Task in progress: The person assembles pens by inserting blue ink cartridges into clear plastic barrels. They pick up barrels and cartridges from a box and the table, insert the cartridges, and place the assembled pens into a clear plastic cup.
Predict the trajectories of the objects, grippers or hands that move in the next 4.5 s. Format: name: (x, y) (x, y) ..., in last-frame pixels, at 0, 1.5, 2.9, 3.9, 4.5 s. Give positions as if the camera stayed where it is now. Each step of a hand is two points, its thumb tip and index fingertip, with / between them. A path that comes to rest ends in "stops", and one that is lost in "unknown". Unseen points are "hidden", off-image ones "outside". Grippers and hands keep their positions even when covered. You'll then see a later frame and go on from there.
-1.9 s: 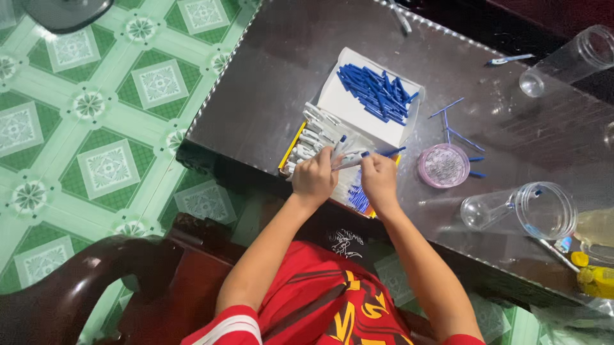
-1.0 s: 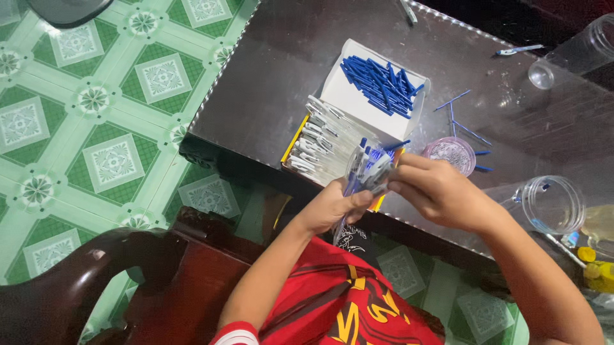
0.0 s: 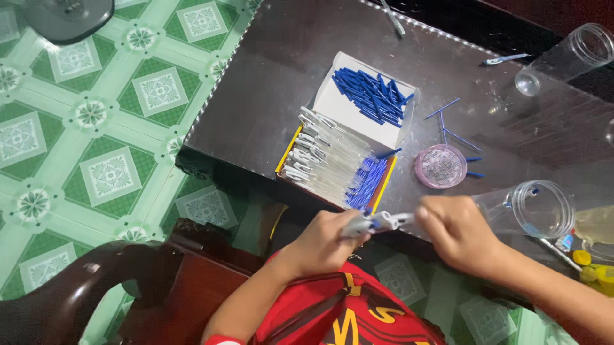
bunch of clear pen barrels with white clips: (365, 226) (322, 188) (361, 264) (358, 216) (355, 224)
short dark blue pen insert: (390, 153) (416, 110) hidden hidden hidden
short dark blue pen insert: hidden hidden (379, 232) (401, 106) hidden
left hand: (365, 237)/(364, 234) (333, 191)/(332, 185) (357, 268)/(337, 270) (361, 221)/(349, 231) (358, 228)/(340, 240)
right hand: (421, 210)/(439, 231) (428, 115)/(426, 111) (378, 240)/(402, 238) (411, 105)/(414, 109) (366, 196)/(370, 199)

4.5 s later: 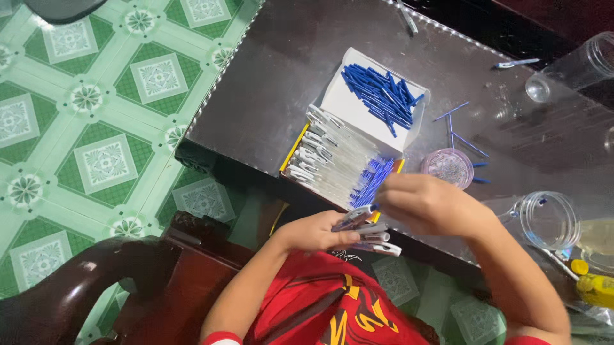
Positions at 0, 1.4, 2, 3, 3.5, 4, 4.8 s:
bunch of clear pen barrels with white clips: (363, 233) (381, 343) (374, 327) (369, 261) (374, 279) (367, 284) (384, 296)
short dark blue pen insert: (373, 208) hidden (434, 324) (397, 215) (414, 239) (412, 246) hidden
left hand: (366, 237)/(346, 248) outside outside/(341, 337) (373, 261)/(357, 277) (371, 283)/(360, 301) (363, 290)/(348, 305) (383, 302)/(354, 306)
right hand: (380, 209)/(383, 212) outside/(423, 344) outside/(449, 333) (406, 211)/(415, 214) (436, 244)/(425, 237) (420, 251)/(433, 245) (419, 274)/(428, 268)

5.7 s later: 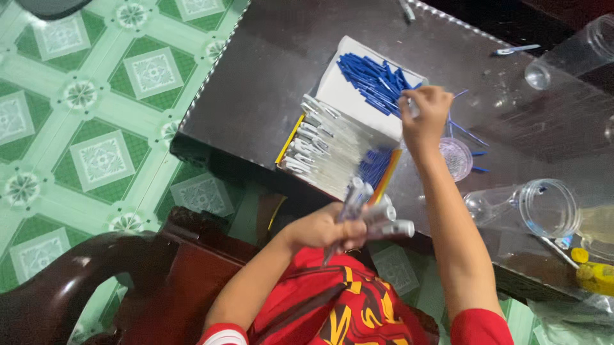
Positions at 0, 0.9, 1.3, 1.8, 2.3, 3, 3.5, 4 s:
bunch of clear pen barrels with white clips: (365, 218) (402, 213) (391, 223) (383, 200) (396, 187) (386, 204) (371, 199) (362, 192)
left hand: (370, 228)/(356, 245) (344, 200)/(362, 207) (356, 198)/(377, 204) (373, 171)/(386, 181) (387, 167)/(393, 176) (367, 141)/(370, 166) (399, 148)/(393, 178) (434, 130)/(411, 171)
right hand: (401, 96)/(402, 93) (394, 203)/(393, 191) (363, 223)/(357, 230) (389, 216)/(392, 205) (423, 179)/(423, 184) (389, 219)/(398, 211) (365, 193)/(375, 193) (354, 189)/(359, 189)

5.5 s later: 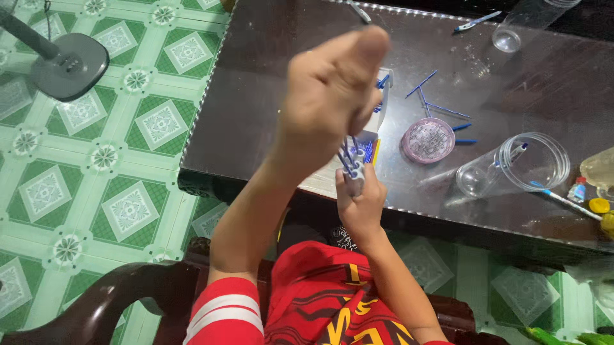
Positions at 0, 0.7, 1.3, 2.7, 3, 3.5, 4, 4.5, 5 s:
bunch of clear pen barrels with white clips: (355, 182) (359, 189) (366, 193) (368, 192) (366, 206) (376, 209) (371, 205) (366, 201) (371, 202)
bunch of thin blue ink cartridges: (349, 153) (353, 172) (362, 173) hidden hidden hidden hidden (382, 183) (392, 177)
left hand: (376, 46)/(345, 96) (404, 77)/(362, 115) (401, 73)/(366, 114) (450, 81)/(398, 124) (468, 84)/(412, 126) (475, 97)/(425, 136) (473, 133)/(431, 163) (458, 78)/(409, 123) (440, 57)/(397, 108)
right hand: (340, 172)/(352, 180) (345, 186)/(359, 185) (354, 185)/(370, 187) (342, 194)/(380, 166) (349, 195)/(382, 174) (358, 199)/(385, 172) (358, 201)/(388, 181) (354, 199)/(378, 193) (359, 199)/(381, 195)

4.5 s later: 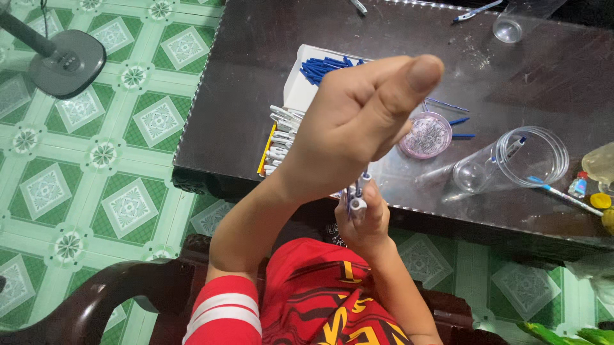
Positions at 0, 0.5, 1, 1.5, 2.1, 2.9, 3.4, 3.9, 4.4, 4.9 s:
bunch of clear pen barrels with white clips: (357, 198) (360, 200) (356, 220) (370, 204) (365, 190) (391, 192) (428, 198) (416, 212) (424, 246) (413, 264)
bunch of thin blue ink cartridges: (353, 185) (359, 179) (372, 195) (367, 183) (356, 138) (343, 122) (358, 146) hidden hidden hidden
thin blue ink cartridge: hidden hidden hidden hidden hidden hidden hidden (415, 161) (415, 161) (413, 175)
left hand: (425, 72)/(383, 121) (398, 49)/(366, 105) (440, 81)/(386, 132) (400, 73)/(371, 121) (345, 25)/(332, 80) (343, 24)/(330, 62) (375, 104)/(367, 117) (386, 138)/(374, 140) (404, 179)/(408, 173) (413, 171)/(416, 170)
right hand: (346, 197)/(368, 190) (350, 196)/(369, 193) (328, 225)/(371, 206) (349, 193)/(366, 191) (348, 189)/(358, 188) (375, 188)/(376, 190) (408, 193)/(434, 186) (395, 210)/(425, 191) (405, 239)/(436, 219) (386, 261)/(395, 253)

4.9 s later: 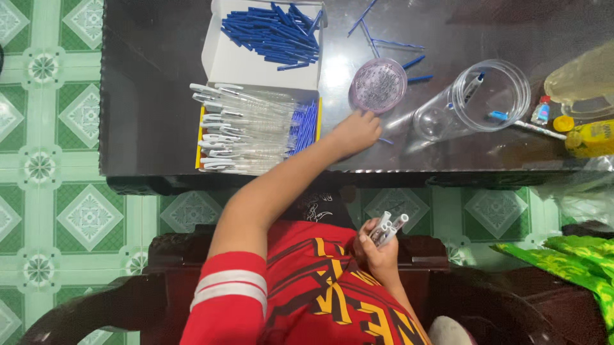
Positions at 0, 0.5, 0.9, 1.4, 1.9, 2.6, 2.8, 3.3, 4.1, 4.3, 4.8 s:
bunch of clear pen barrels with white clips: (384, 233) (413, 237) (462, 269) (467, 262) (460, 240) (395, 259) (392, 253) (351, 168) (373, 140) (380, 137) (391, 136)
left hand: (374, 131)/(376, 130) (295, 134)/(307, 139) (313, 135)/(313, 141) (352, 75)/(358, 74) (352, 39)/(357, 36) (281, 110)/(296, 114) (308, 131)/(311, 134) (372, 136)/(370, 125) (347, 131)/(350, 134) (337, 132)/(347, 139) (350, 129)/(355, 140)
right hand: (357, 236)/(364, 224) (387, 237)/(393, 233) (433, 260)/(446, 257) (437, 255)/(449, 250) (433, 238)/(442, 235) (366, 269)/(374, 261) (363, 261)/(369, 260) (346, 191)/(350, 189) (338, 140)/(351, 121) (357, 130)/(364, 122) (374, 131)/(384, 120)

